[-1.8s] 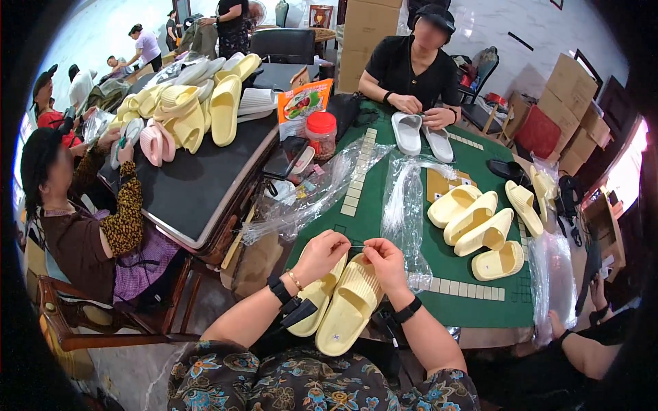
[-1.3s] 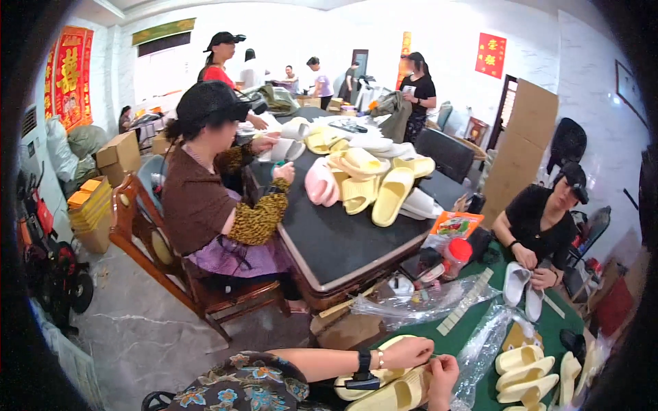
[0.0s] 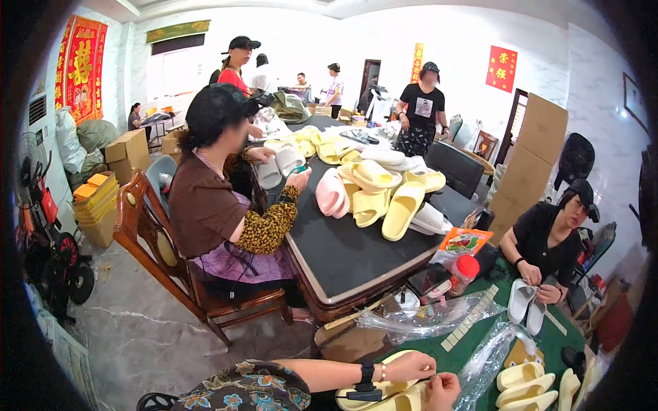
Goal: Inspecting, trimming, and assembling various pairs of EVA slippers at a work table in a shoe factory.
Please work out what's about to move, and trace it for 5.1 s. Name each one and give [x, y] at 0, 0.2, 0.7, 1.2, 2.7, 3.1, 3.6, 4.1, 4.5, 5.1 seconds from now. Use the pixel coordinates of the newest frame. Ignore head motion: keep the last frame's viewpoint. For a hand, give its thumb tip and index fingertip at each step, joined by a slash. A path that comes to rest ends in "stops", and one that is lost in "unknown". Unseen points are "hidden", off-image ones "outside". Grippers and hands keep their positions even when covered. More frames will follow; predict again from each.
pale yellow slipper: [375, 384] [371, 385] [468, 388] [421, 377] [564, 380] [564, 380] [564, 380] hidden hidden hidden
pale yellow slipper: [406, 401] [388, 408] outside [403, 410] [563, 403] outside outside outside outside hidden
pink slipper: [340, 194] [340, 194] [340, 194] [340, 194] [339, 197] [405, 273] [454, 365] [400, 367] [388, 351] [386, 381]
pink slipper: [328, 195] [328, 195] [328, 195] [328, 195] [325, 192] [382, 273] [415, 407] outside [406, 399] [421, 399]
left hand: [432, 372]/[429, 371] [429, 373]/[428, 371] [421, 370]/[421, 368] [423, 375]/[421, 372] [325, 202]/[320, 201] [356, 314]/[360, 302] outside [398, 344]/[401, 348] [374, 323]/[380, 327] [410, 341]/[409, 328]
right hand: [438, 376]/[438, 376] [432, 376]/[433, 377] [423, 373]/[422, 372] [424, 377]/[423, 376] [552, 404]/[571, 395] [454, 386]/[468, 364] [461, 383]/[450, 374] [420, 405]/[418, 392] outside [456, 379]/[466, 359]

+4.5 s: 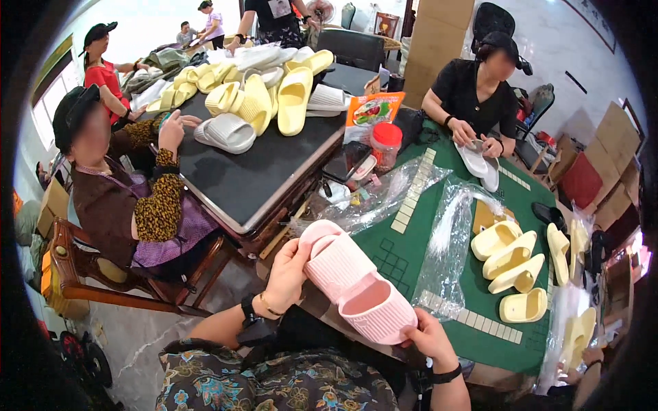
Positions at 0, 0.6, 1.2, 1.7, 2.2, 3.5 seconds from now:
pink slipper: [335, 261] [352, 293] [357, 289] stops
pink slipper: [377, 311] [394, 306] [396, 298] [400, 291] stops
left hand: [303, 238]/[313, 239] [354, 242]/[348, 227] [325, 254]/[330, 247] [324, 223]/[324, 222] [323, 219]/[324, 217] [270, 158]/[270, 158]
right hand: [404, 329]/[403, 316] [425, 269]/[426, 244] [407, 299]/[419, 276] [415, 298]/[423, 280] [416, 296]/[424, 276] [422, 292]/[431, 272]

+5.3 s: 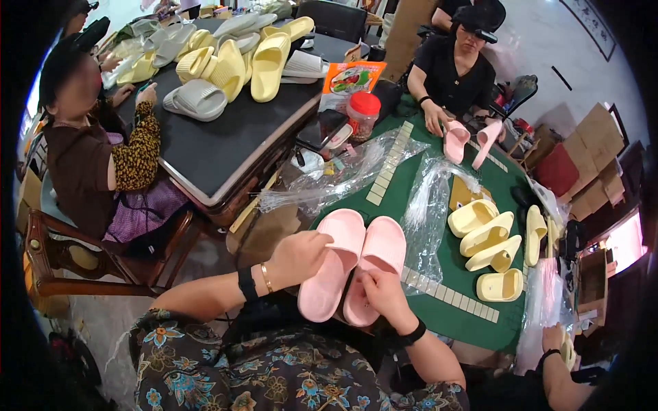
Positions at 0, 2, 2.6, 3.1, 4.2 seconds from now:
pink slipper: [331, 265] [326, 272] [328, 275] [328, 269] [494, 201]
pink slipper: [375, 267] [368, 274] [369, 278] [371, 270] [520, 250]
light grey slipper: [183, 103] [183, 103] [183, 103] [183, 103] [201, 123]
light grey slipper: [199, 100] [199, 100] [199, 100] [199, 100] [225, 153]
left hand: [326, 252]/[331, 245] [357, 221]/[359, 219] [363, 231]/[361, 229] [343, 200]/[342, 188] [219, 177]/[219, 171]
right hand: [362, 276]/[359, 281] [371, 227]/[370, 223] [373, 231]/[373, 230] [380, 238]/[383, 226] [503, 243]/[510, 233]

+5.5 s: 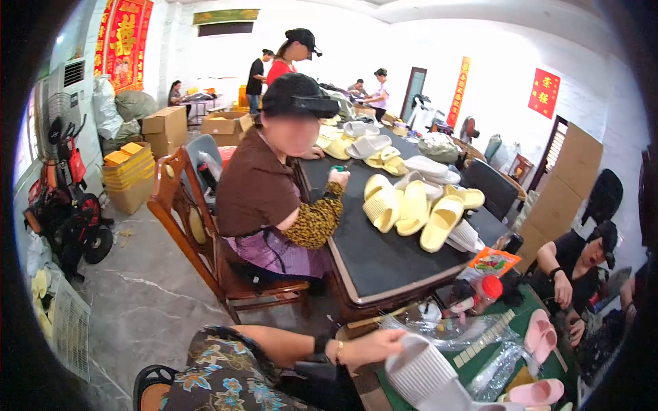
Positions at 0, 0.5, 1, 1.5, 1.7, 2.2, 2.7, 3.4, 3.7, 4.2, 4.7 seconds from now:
light grey slipper: [419, 372] [408, 383] stops
light grey slipper: [463, 403] outside outside outside outside [416, 410] [417, 410] [447, 401] [443, 398] [443, 404] [443, 404]
left hand: [406, 352]/[414, 346] [448, 315]/[454, 318] [410, 318]/[409, 319] [399, 324]/[397, 323] [403, 322]/[399, 322] [416, 322]/[412, 323] [426, 260]/[423, 262] [419, 404]/[421, 401] [427, 361]/[440, 353] [417, 335]/[427, 327] [426, 410]/[436, 405]
right hand: outside/[492, 400] [514, 398]/[513, 382] outside outside outside outside outside [418, 404]/[422, 394] [425, 400]/[421, 394] outside [428, 409]/[430, 403]

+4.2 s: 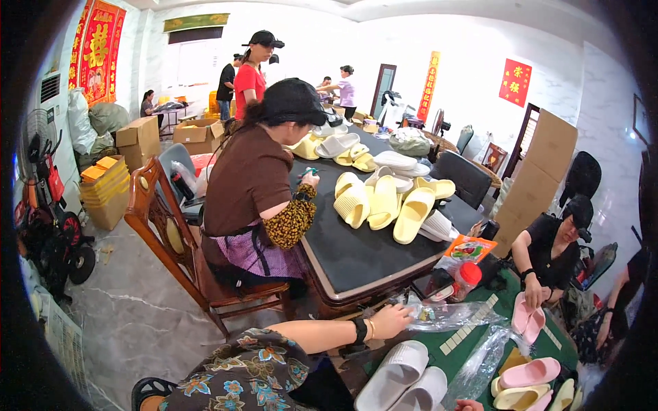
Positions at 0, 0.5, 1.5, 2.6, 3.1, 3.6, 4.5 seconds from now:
light grey slipper: [424, 394] [424, 394] [424, 394] [423, 397] [426, 398] [411, 404] [420, 402]
left hand: [402, 327]/[410, 318] [419, 400]/[428, 395] [407, 359]/[409, 363] [398, 375]/[383, 373] [405, 336]/[391, 335] [400, 339]/[398, 338] [430, 357]/[429, 356]
right hand: [467, 404]/[460, 402] [421, 399]/[423, 393] [441, 390]/[447, 382] [397, 404]/[404, 403] [447, 387]/[449, 384] [441, 380]/[444, 379] [434, 368]/[434, 366]

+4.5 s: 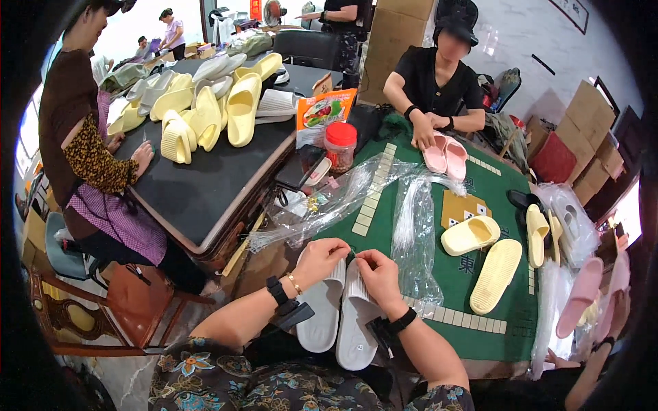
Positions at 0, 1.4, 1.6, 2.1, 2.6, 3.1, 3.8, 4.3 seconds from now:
light grey slipper: [320, 303] [319, 301] [318, 302] [323, 303] [319, 303] [321, 297] [320, 293] [328, 291]
light grey slipper: [359, 316] [360, 314] [357, 315] [361, 313] [358, 320] [360, 314] [355, 307] [395, 301]
nested pair of yellow slippers: [178, 137] [178, 137] [178, 137] [178, 137] [178, 137] [178, 137] [178, 137] [191, 139]
left hand: [345, 251]/[345, 249] [346, 258]/[347, 256] [348, 259]/[348, 258] [354, 263]/[354, 260] [349, 263]/[350, 260] [350, 261]/[349, 257] [310, 206]/[302, 185] [192, 148]/[195, 159]
right hand: [359, 260]/[359, 257] [355, 263]/[354, 262] [356, 263]/[355, 263] [361, 268]/[360, 266] [357, 266]/[357, 264] [356, 263]/[357, 263] [369, 273]/[373, 253] [414, 286]/[413, 262]

